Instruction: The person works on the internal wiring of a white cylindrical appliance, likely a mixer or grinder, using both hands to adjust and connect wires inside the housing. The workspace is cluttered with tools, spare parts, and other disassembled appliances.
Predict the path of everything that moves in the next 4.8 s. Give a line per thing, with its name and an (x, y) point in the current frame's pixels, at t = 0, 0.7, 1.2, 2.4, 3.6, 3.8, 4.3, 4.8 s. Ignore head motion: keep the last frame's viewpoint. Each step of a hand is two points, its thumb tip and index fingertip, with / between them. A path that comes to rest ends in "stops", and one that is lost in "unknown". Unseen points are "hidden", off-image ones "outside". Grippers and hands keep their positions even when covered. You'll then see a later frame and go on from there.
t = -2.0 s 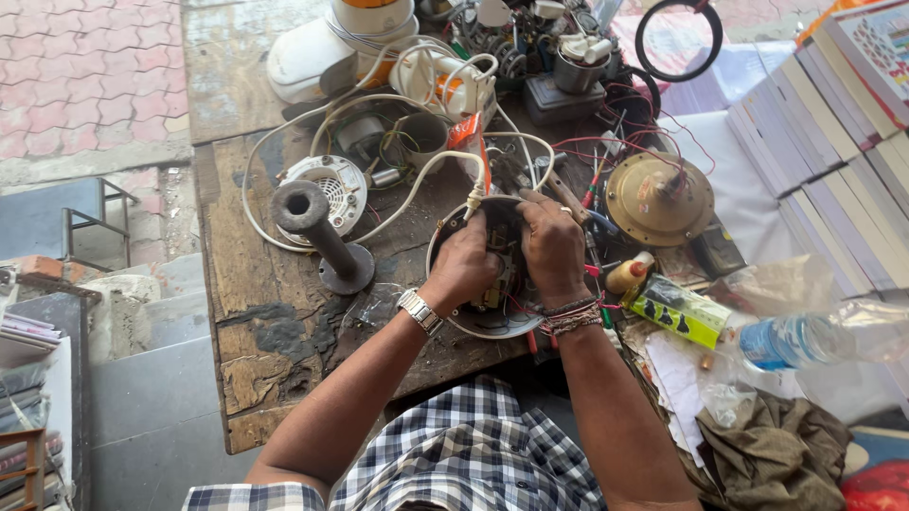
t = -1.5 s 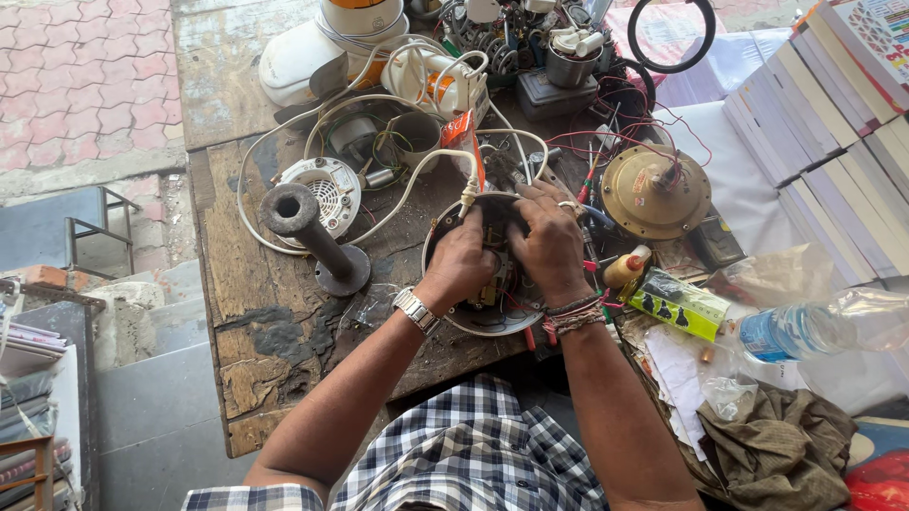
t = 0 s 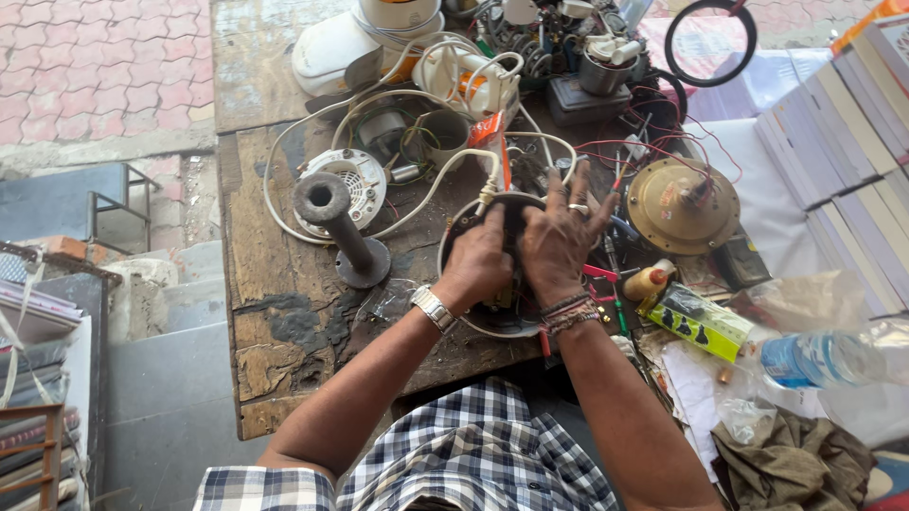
white cylindrical mixer housing with cord: (506, 265) (508, 266) (509, 265) (506, 266) (508, 265) (521, 267) (530, 265) (536, 263)
left hand: (499, 255)/(492, 202) (498, 257)/(498, 212) (500, 237)/(499, 204) (496, 236)/(493, 214) (422, 245)/(421, 209) (498, 269)/(515, 243) (509, 238)/(508, 218) (503, 243)/(510, 213)
right hand: (527, 211)/(526, 227) (539, 218)/(535, 216) (541, 222)/(530, 220) (558, 207)/(564, 200) (573, 219)/(584, 216) (576, 217)/(585, 214) (546, 240)/(544, 217) (544, 227)/(542, 215)

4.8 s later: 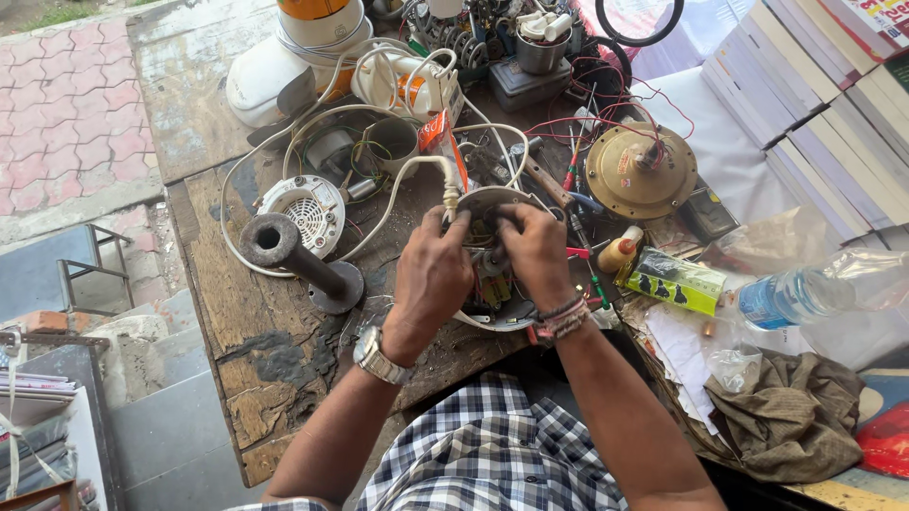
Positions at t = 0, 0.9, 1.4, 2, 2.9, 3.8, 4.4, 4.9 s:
white cylindrical mixer housing with cord: (497, 258) (497, 265) (497, 266) (502, 272) (503, 272) (499, 275) stops
left hand: (458, 246)/(461, 214) (460, 247)/(457, 237) (461, 249)/(459, 236) (469, 250)/(473, 223) (471, 254)/(470, 246) (463, 262)/(459, 249) (461, 260)/(458, 246) (467, 256)/(466, 239)
right hand: (501, 221)/(497, 209) (490, 225)/(484, 208) (486, 217)/(482, 205) (489, 228)/(495, 211) (494, 230)/(496, 215) (490, 232)/(488, 218) (486, 232)/(486, 218) (488, 234)/(493, 230)

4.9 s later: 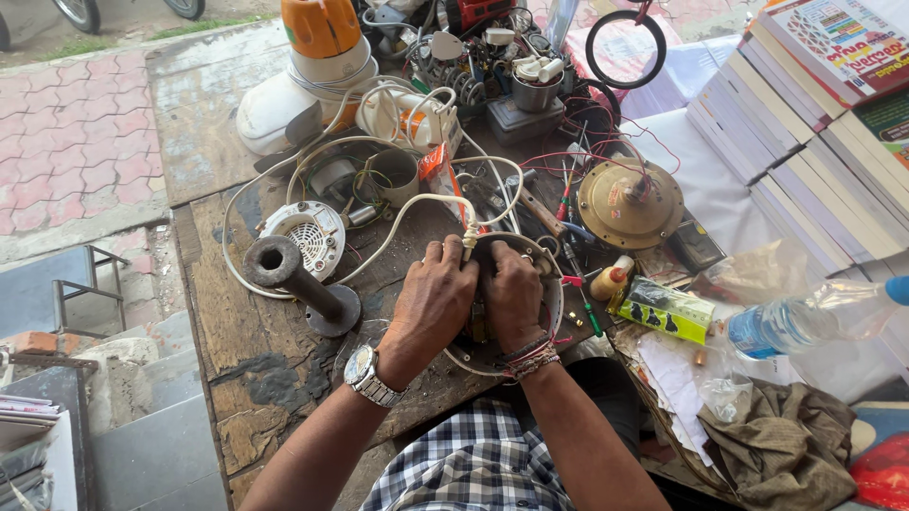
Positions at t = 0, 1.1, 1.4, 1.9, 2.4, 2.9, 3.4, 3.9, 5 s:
left hand: (464, 281)/(463, 264) (464, 276)/(465, 257) (467, 276)/(465, 264) (470, 278)/(468, 264) (474, 277)/(471, 264) (472, 274)/(470, 263) (466, 275)/(472, 249) stops
right hand: (485, 260)/(489, 257) (485, 257)/(490, 244) (487, 260)/(491, 250) (496, 253)/(498, 259) (500, 256)/(496, 253) (501, 259)/(498, 248) (507, 258)/(501, 246) stops

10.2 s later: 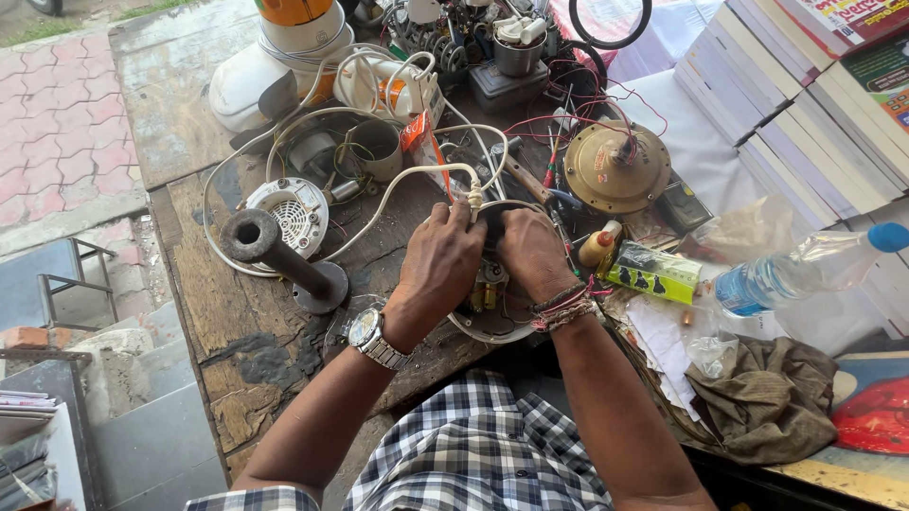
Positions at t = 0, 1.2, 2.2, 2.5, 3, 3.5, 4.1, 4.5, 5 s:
white cylindrical mixer housing with cord: (497, 273) (458, 251) (440, 232) (444, 232) (447, 233) (441, 234) stops
left hand: (468, 241)/(475, 217) (409, 222)/(426, 204) (443, 209)/(433, 187) (441, 212)/(436, 178) (439, 215)/(432, 185) (436, 218)/(429, 185) (437, 225)/(429, 179) (436, 225)/(428, 179) (428, 220)/(423, 181)
right hand: (507, 232)/(505, 226) (494, 201)/(486, 188) (464, 185)/(463, 170) (461, 184)/(449, 168) (454, 188)/(455, 194) (454, 194)/(450, 193) (454, 191)/(449, 188) (458, 187)/(449, 184) (469, 166)/(468, 163)

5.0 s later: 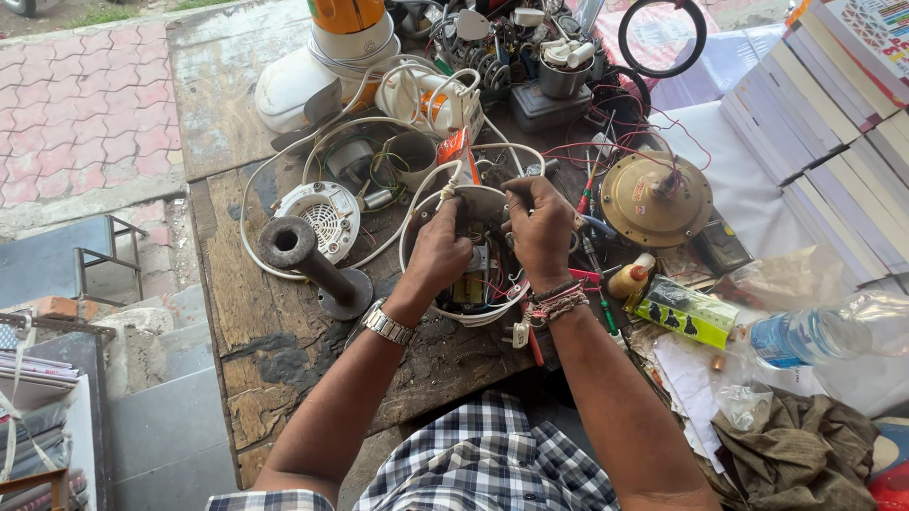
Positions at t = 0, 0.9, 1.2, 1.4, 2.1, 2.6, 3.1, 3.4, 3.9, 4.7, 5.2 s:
white cylindrical mixer housing with cord: (470, 255) (468, 257) (468, 259) (466, 257) (502, 282) (503, 289) (506, 292) (506, 300) (508, 308) stops
left hand: (459, 238)/(458, 198) (458, 234)/(455, 220) (464, 242)/(464, 208) (464, 243)/(457, 220) (496, 262)/(491, 242) (505, 270)/(494, 234) (500, 280)/(492, 244) (505, 292)/(489, 243) (509, 301)/(504, 256) (513, 306)/(514, 269) (514, 308)/(508, 262)
right hand: (508, 189)/(506, 186) (492, 209)/(492, 198) (487, 215)/(484, 201) (490, 212)/(489, 201) (533, 244)/(533, 230) (537, 244)/(539, 223) (521, 247)/(530, 226) (531, 258)/(528, 246) (534, 266)/(533, 261) stops

